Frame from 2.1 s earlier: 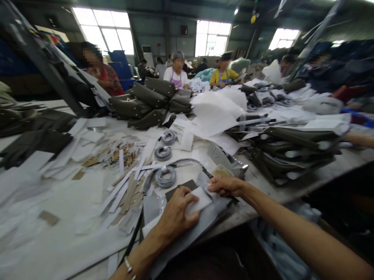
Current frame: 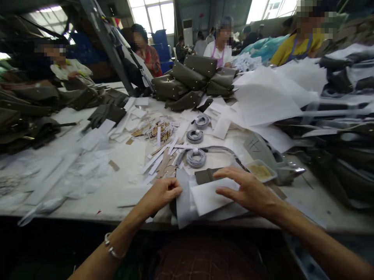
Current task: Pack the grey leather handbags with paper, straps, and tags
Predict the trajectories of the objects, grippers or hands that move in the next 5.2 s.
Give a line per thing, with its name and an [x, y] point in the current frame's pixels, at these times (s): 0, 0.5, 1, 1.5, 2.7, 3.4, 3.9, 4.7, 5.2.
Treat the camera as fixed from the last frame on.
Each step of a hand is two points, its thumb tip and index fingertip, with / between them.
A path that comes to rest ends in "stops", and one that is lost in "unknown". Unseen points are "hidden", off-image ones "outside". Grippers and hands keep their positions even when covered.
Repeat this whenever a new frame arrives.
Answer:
white foam sleeve: [216, 196] [218, 177] [213, 185] [217, 192] [218, 186] stops
left hand: [182, 189]/[178, 195] [194, 188]/[188, 183] [192, 181]/[191, 177] [191, 184]/[190, 176] [187, 195]/[187, 189] [187, 210]/[185, 202] [188, 215]/[184, 213] [192, 226]/[192, 232] [201, 191]/[190, 194]
right hand: [219, 190]/[216, 179] [210, 170]/[209, 171] [208, 176]/[210, 173] [207, 186]/[203, 183] [214, 174]/[215, 173] stops

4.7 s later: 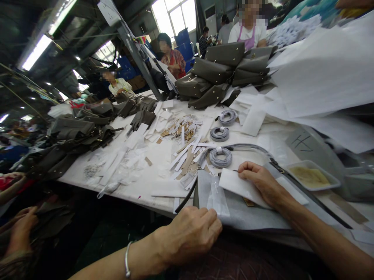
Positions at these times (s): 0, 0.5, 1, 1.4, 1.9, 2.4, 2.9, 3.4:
white foam sleeve: [244, 188] [245, 188] [243, 190] [242, 198] [239, 193] [241, 194] [235, 194] [241, 194]
left hand: [213, 226]/[213, 232] [224, 192]/[212, 194] [217, 195]/[209, 191] [217, 195]/[210, 191] [211, 190]/[211, 193] [208, 192]/[207, 194] [208, 190]/[205, 191] [212, 190]/[211, 197]
right hand: [239, 175]/[241, 173] [240, 175]/[241, 173] [238, 177]/[234, 176] [235, 187]/[228, 188] [223, 183]/[224, 182] [223, 186]/[223, 188] [222, 186]/[222, 186] [255, 172]/[251, 172]

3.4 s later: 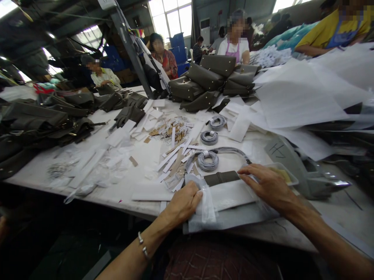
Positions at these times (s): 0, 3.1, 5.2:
grey handbag wrapped in foam paper: [229, 202] outside hidden
long white foam strip: [152, 192] hidden [174, 168]

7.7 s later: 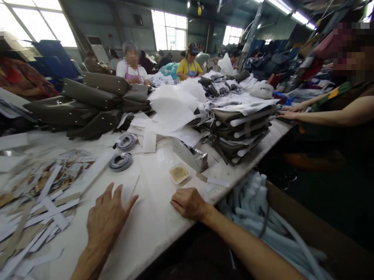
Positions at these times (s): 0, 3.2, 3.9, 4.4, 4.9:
long white foam strip: [124, 191] [106, 186] stops
grey leather handbag with gold clasp: [137, 93] [136, 90] [91, 65] [126, 246] [129, 251]
right hand: [171, 201]/[176, 205] [146, 92]/[145, 91] [128, 69]/[123, 66] [156, 205]/[153, 204] [147, 209]/[144, 193]

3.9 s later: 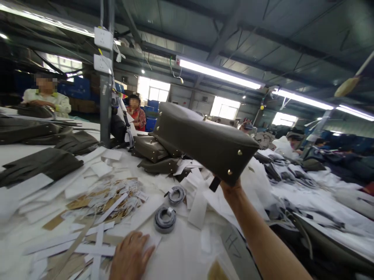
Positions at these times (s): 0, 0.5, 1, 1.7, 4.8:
grey leather handbag with gold clasp: [205, 142] outside hidden outside outside
white foam sleeve: [199, 206] [199, 206] [199, 206] [170, 257] hidden
left hand: [146, 249]/[149, 236] [108, 276]/[110, 263] [69, 261]/[78, 245] outside unknown
right hand: [224, 149]/[220, 145] outside outside [171, 256]/[182, 228] outside

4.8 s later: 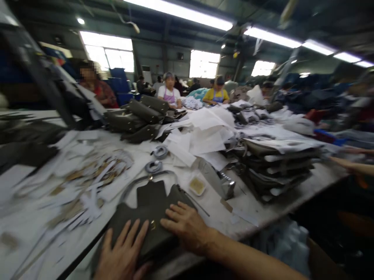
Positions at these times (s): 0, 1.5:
grey leather handbag with gold clasp: [149, 226] [156, 217]
right hand: [171, 234]/[161, 224] [183, 222]/[165, 222]

